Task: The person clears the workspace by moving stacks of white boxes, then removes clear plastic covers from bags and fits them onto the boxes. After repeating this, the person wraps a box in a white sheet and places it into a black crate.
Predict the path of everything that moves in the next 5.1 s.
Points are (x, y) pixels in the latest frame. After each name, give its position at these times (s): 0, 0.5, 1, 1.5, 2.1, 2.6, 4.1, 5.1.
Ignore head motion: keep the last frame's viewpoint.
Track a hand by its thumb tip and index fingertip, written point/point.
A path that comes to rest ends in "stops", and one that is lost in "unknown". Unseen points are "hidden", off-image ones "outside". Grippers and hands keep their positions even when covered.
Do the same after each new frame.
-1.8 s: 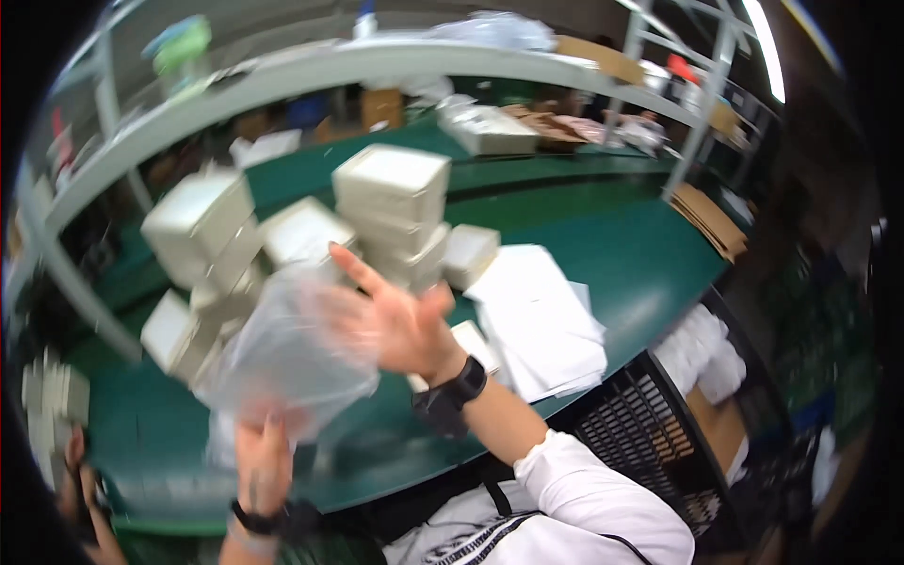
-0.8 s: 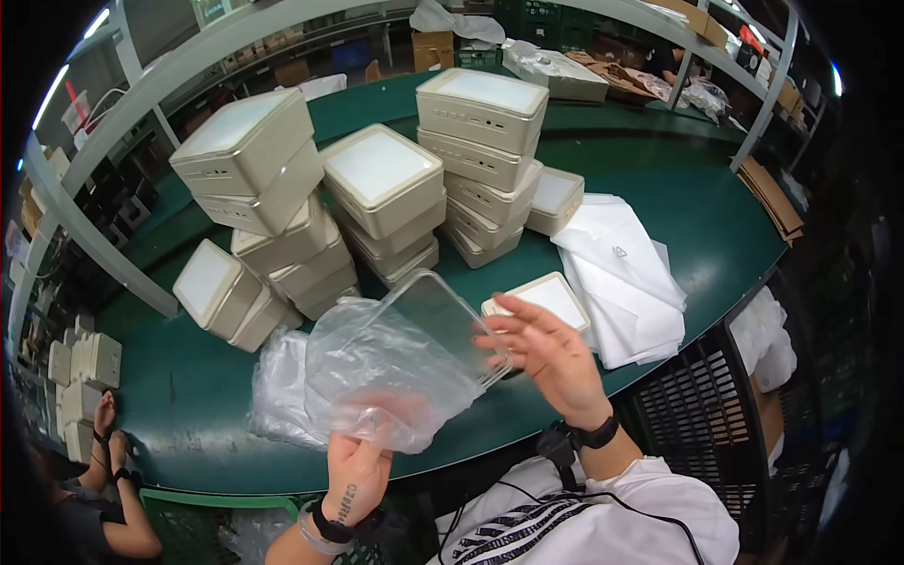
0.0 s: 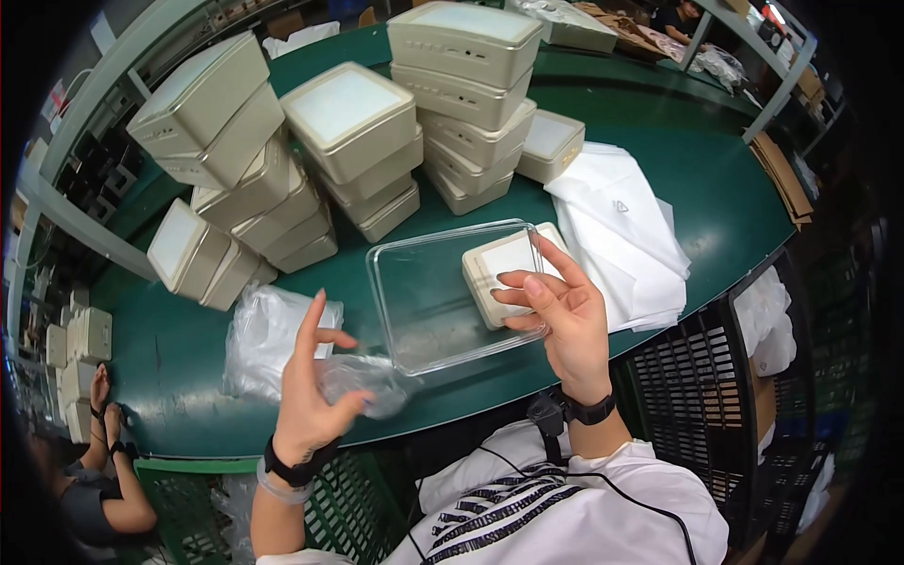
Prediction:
white box with pale front panel: (511, 274) (511, 274) (511, 274) (511, 274) (522, 276) (518, 273) (338, 73) (338, 73)
clear plastic cover: (458, 295) (386, 377) (448, 418) (522, 272) (518, 277) (518, 267) (337, 55) (337, 55)
clear plastic cover: (458, 299) (387, 390) (445, 433) (416, 387) (469, 344) (475, 347) (336, 454) hidden
clear plastic bag: (364, 384) (383, 421) (437, 452) (429, 446) (450, 420) (438, 416) (357, 506) hidden
left hand: (367, 383)/(329, 302) (408, 479)/(291, 327) (453, 503)/(371, 358) (455, 436)/(394, 300) (491, 391)/(452, 284) (478, 397)/(456, 284) (248, 491)/(279, 368) (417, 369)/(388, 323)
right hand: (531, 280)/(531, 236) (458, 374)/(452, 289) (514, 465)/(464, 366) (574, 307)/(544, 221) (573, 309)/(524, 232) (571, 308)/(525, 230) (353, 213)/(340, 129) (762, 317)/(775, 314)

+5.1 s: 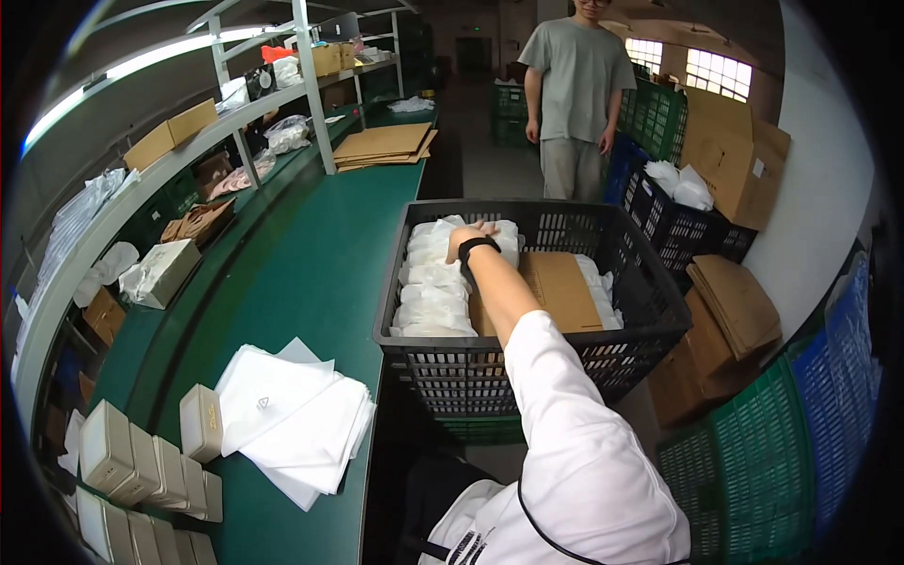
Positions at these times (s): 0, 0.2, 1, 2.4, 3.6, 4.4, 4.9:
clear plastic cover: hidden hidden outside outside outside outside (246, 563)
right hand: (455, 260)/(463, 239) (323, 276)/(310, 262) outside/(260, 557) outside outside outside outside/(264, 564)

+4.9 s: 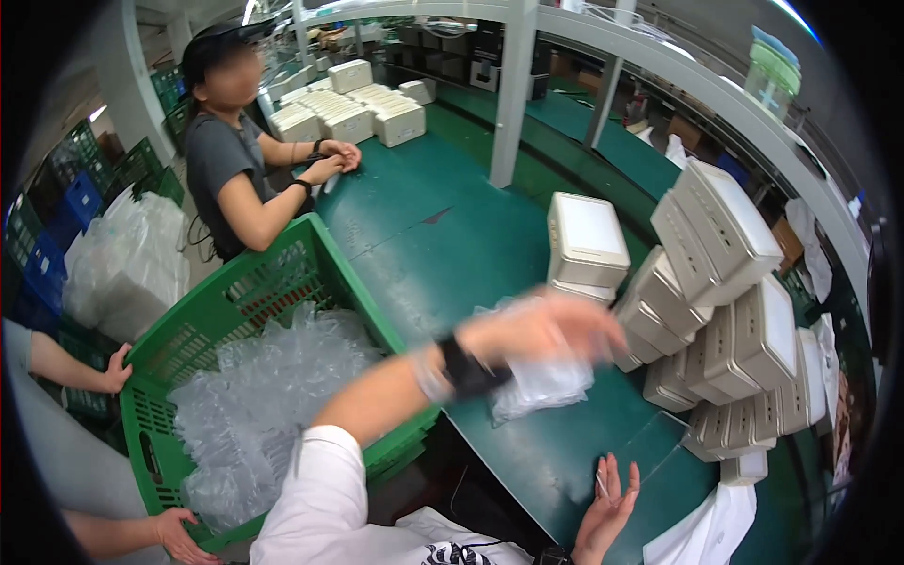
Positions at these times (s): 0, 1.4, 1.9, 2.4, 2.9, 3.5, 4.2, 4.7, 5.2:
white box with pale front panel: (804, 380) (804, 380) (804, 380) (799, 374) outside (677, 519) outside outside outside
clear plastic cover: (648, 453) (541, 355) (531, 353) (531, 353) (531, 353) (531, 353) (531, 353) hidden hidden
left hand: (581, 347)/(603, 324) (355, 192)/(373, 195) (412, 157)/(394, 148) (749, 535)/(779, 526) (412, 482)/(408, 489) (434, 510)/(433, 522) outside/(563, 553) outside/(722, 556) (715, 556)/outside
right hand: (637, 495)/(633, 462) (511, 386)/(564, 340) outside (767, 397)/(814, 378) outside (650, 546)/(643, 521) outside outside outside

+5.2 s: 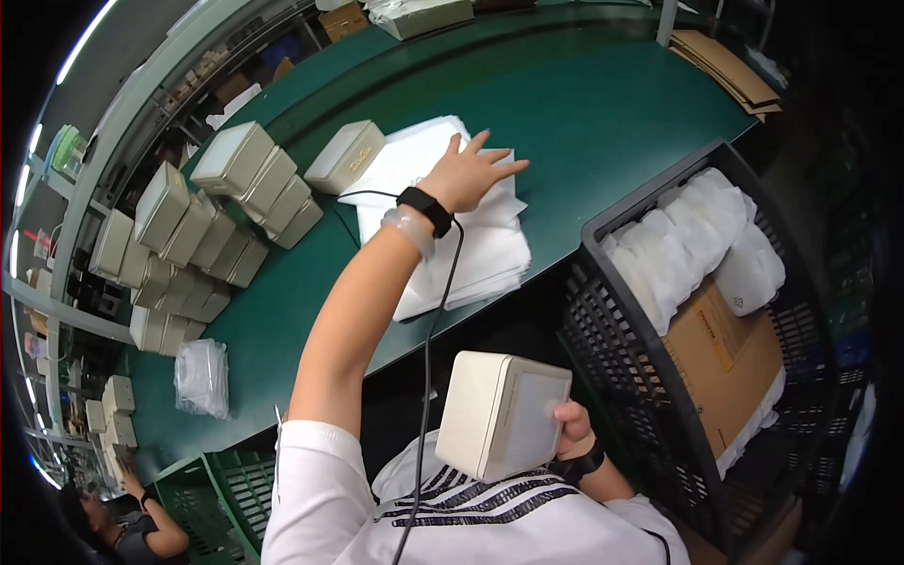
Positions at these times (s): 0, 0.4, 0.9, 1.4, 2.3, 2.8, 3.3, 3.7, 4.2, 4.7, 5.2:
white box with pale front panel: (503, 415) (530, 397) (523, 338) (542, 421) (558, 395) (568, 268) (608, 307) (578, 310) (580, 289) (502, 176) (538, 186)
white wrapping sheet: (459, 215) (457, 203) (423, 201) (444, 202) (436, 192) (435, 193) (432, 222) (435, 211) (430, 213) stops
left hand: (476, 178)/(520, 166) (459, 163)/(470, 152) (341, 172)/(373, 170) (436, 175)/(459, 154) (422, 246)/(415, 233) (438, 228)/(439, 221) (399, 251)/(398, 248) (503, 262)/(480, 238) (462, 247)/(456, 244) (462, 269)/(443, 251) (465, 244)/(461, 245)
right hand: (554, 414)/(511, 382) (583, 395)/(535, 358) (518, 305)/(461, 297) (581, 403)/(543, 399) (604, 369)/(549, 350) (596, 294)/(554, 264) (630, 340)/(594, 305) (611, 334)/(566, 310) (607, 306)/(565, 276) (557, 187)/(518, 168) (594, 202)/(563, 178)

